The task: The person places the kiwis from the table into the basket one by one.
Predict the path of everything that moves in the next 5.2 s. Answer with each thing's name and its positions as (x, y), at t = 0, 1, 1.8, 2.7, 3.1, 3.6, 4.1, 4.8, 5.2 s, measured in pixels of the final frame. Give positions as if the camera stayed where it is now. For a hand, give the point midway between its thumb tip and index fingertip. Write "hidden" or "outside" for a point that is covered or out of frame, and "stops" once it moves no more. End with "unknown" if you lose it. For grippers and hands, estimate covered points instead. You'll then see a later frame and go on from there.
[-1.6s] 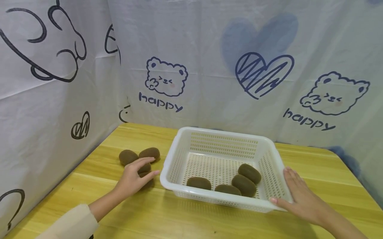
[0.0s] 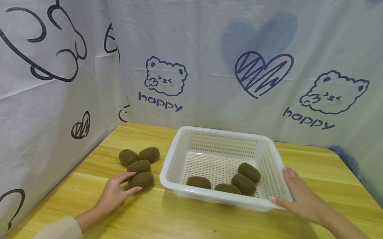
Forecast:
brown kiwi: (141, 181) (142, 182) (144, 178) (148, 159) (152, 155) (168, 154) (186, 155) (194, 161) (196, 168)
left hand: (141, 177) (141, 180) (143, 176) (145, 159) (150, 155) (163, 154) (182, 154) (192, 159) (193, 167)

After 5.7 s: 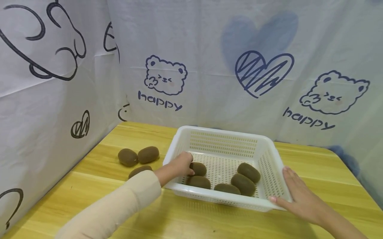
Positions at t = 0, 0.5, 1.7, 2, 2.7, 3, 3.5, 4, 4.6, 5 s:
brown kiwi: (141, 174) (141, 174) (141, 174) (141, 174) (141, 174) (141, 176) (141, 176) (142, 176) (142, 170) (141, 163)
left hand: (191, 168) (195, 155) (161, 157) (156, 161) (145, 167) (142, 171) (139, 173) (139, 173) (139, 168) (139, 162)

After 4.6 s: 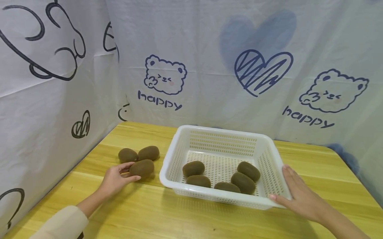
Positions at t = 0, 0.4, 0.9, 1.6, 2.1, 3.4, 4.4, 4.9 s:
brown kiwi: (142, 169) (141, 162) (145, 154) (161, 146) (183, 144) (216, 171) stops
left hand: (140, 167) (139, 161) (141, 153) (157, 147) (178, 145) (211, 165) (206, 155) (192, 148)

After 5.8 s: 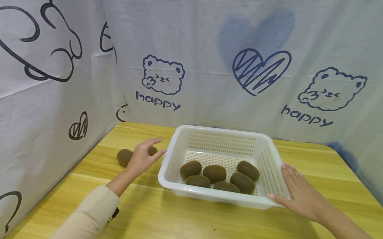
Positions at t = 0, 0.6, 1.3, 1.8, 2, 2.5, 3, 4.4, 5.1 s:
left hand: (164, 144) (156, 147) (151, 151) (151, 151) (151, 152) (154, 155) (154, 156) (149, 151) (151, 146)

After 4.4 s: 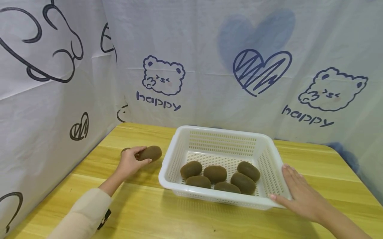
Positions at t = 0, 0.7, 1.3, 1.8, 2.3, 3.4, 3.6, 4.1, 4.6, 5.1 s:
brown kiwi: (150, 153) (152, 148) (166, 140) (181, 143) (193, 152) (200, 152) stops
left hand: (150, 152) (151, 147) (165, 139) (179, 142) (193, 149) (191, 145) (188, 142) (175, 136) (162, 139) (147, 149)

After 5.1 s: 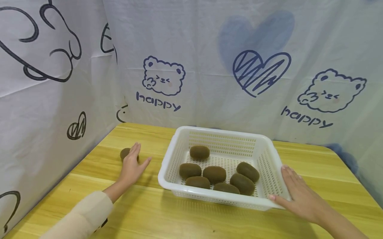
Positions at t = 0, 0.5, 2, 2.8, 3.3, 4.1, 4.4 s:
brown kiwi: (129, 156) (129, 156) (130, 155) (131, 157) (133, 157) (144, 153) (147, 151)
left hand: (147, 149) (137, 155) (132, 154) (131, 154) (135, 154) (143, 150) (145, 147)

